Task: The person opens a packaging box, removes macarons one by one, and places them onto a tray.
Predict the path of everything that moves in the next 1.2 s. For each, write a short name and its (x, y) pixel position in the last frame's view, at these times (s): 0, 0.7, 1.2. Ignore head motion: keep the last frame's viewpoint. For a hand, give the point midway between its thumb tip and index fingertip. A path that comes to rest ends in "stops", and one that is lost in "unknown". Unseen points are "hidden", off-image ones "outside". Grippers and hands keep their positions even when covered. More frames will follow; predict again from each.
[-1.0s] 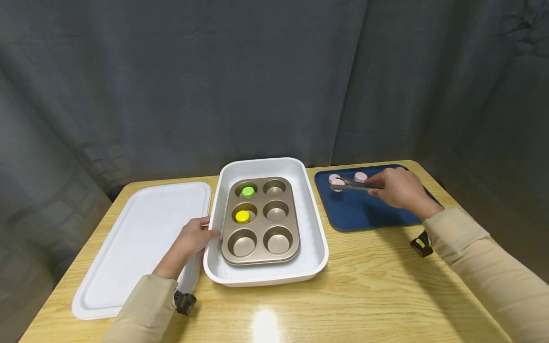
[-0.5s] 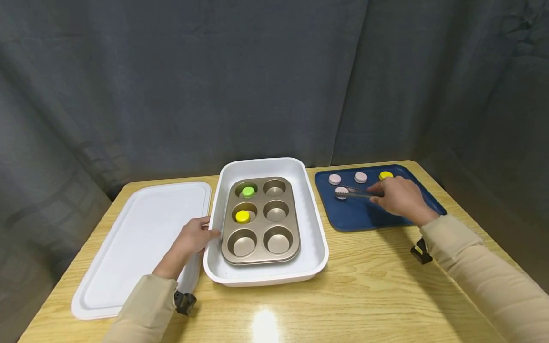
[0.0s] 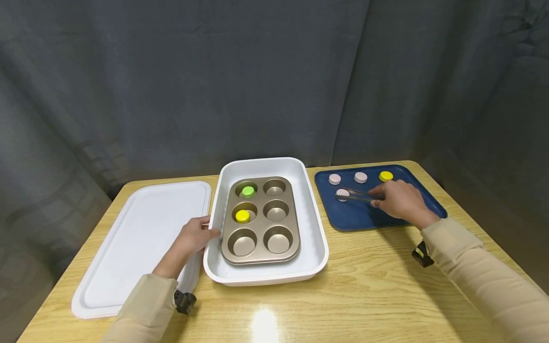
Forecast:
metal tongs: (365, 196) (360, 185) (334, 178)
right hand: (378, 201) (371, 188) (346, 183)

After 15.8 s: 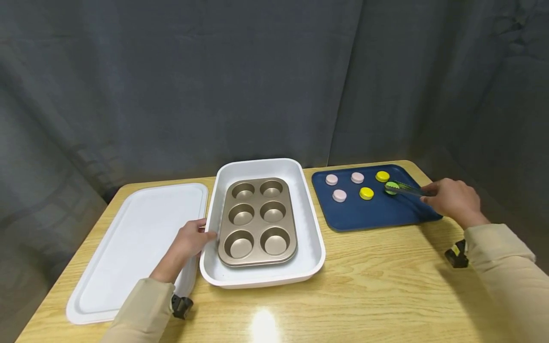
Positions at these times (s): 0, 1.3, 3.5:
metal tongs: (414, 191) (416, 193) (443, 244)
right hand: (432, 196) (433, 200) (448, 231)

